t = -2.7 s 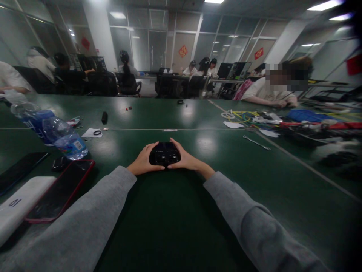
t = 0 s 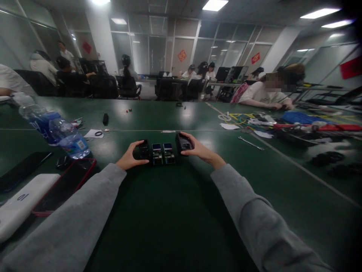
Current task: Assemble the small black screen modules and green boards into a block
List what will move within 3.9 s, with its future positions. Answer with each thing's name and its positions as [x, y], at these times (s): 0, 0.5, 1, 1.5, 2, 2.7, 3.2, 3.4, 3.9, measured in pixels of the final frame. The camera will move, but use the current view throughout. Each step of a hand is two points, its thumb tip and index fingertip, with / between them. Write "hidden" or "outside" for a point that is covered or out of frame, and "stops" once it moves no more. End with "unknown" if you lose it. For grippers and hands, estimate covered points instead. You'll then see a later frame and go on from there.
black module casing: [184, 143] [177, 151] [175, 153] [174, 153] stops
left hand: [146, 160]/[144, 140] [148, 164]/[147, 144] [149, 167]/[147, 142] [155, 167]/[154, 146] unknown
right hand: [183, 153]/[181, 132] [177, 162]/[174, 141] [172, 166]/[171, 141] [171, 165]/[169, 142] [168, 163]/[170, 141] [168, 163]/[170, 142] [168, 163]/[169, 143] [168, 161]/[171, 143] [172, 155]/[174, 146]

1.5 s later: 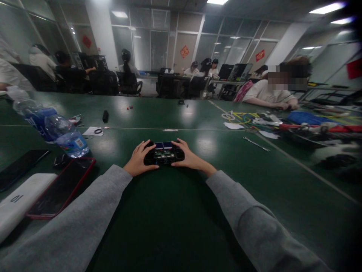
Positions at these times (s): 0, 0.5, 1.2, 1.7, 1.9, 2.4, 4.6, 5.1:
right hand: [174, 167]/[173, 142] [172, 164]/[174, 141] [171, 164]/[173, 141] [171, 164]/[172, 143] [172, 162]/[174, 143] [176, 156]/[177, 146] unknown

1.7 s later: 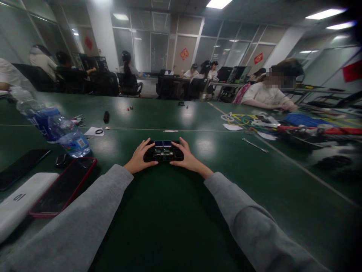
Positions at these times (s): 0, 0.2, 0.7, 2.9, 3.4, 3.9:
green circuit board with screen: [168, 151] [168, 151] [168, 151] [168, 151] [167, 150] [175, 148]
left hand: [157, 164]/[155, 144] [154, 158]/[151, 141] [140, 143]/[142, 140] [141, 145]/[144, 143] stops
right hand: [172, 164]/[173, 143] [172, 162]/[175, 143] [176, 156]/[178, 146] unknown

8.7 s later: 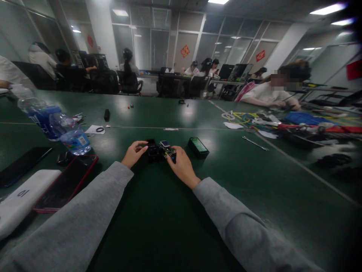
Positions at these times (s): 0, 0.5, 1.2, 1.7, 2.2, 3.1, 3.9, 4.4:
right hand: [169, 156]/[171, 149] [176, 151]/[175, 152] [179, 150]/[177, 148] [175, 150]/[177, 148] [172, 158]/[172, 149] [169, 162]/[169, 151] unknown

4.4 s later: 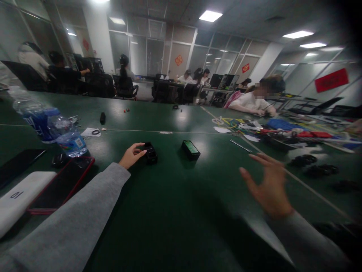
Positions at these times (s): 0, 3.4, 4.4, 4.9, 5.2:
black module casing: hidden [252, 202] [160, 153] stops
left hand: [146, 151]/[144, 144] [148, 153]/[149, 151] [153, 151]/[155, 143] [156, 162]/[156, 144] [156, 164]/[156, 143]
right hand: [247, 170]/[253, 157] [256, 216]/[257, 189] [161, 163]/[164, 147] [186, 148]/[190, 140] [186, 151]/[186, 144]

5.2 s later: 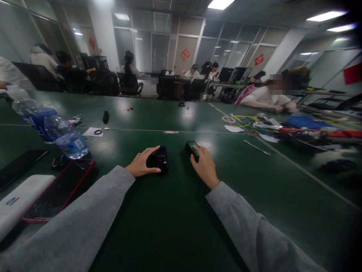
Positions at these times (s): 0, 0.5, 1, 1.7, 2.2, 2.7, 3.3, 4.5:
black module casing: [192, 153] [176, 158] [183, 155] [177, 155] [185, 150] [185, 152] [188, 151] [168, 157]
green circuit board with screen: [194, 148] [177, 154] [184, 150] hidden hidden hidden hidden [188, 152]
black module casing: [161, 159] [162, 157] [162, 157] [162, 157] [161, 157] [162, 158] [162, 158] [148, 158]
right hand: [194, 155]/[194, 147] [176, 166]/[179, 151] [183, 160]/[190, 147] [179, 162]/[180, 152] [191, 161]/[186, 148] [181, 161]/[185, 148] [188, 159]/[190, 146] [173, 165]/[171, 155]

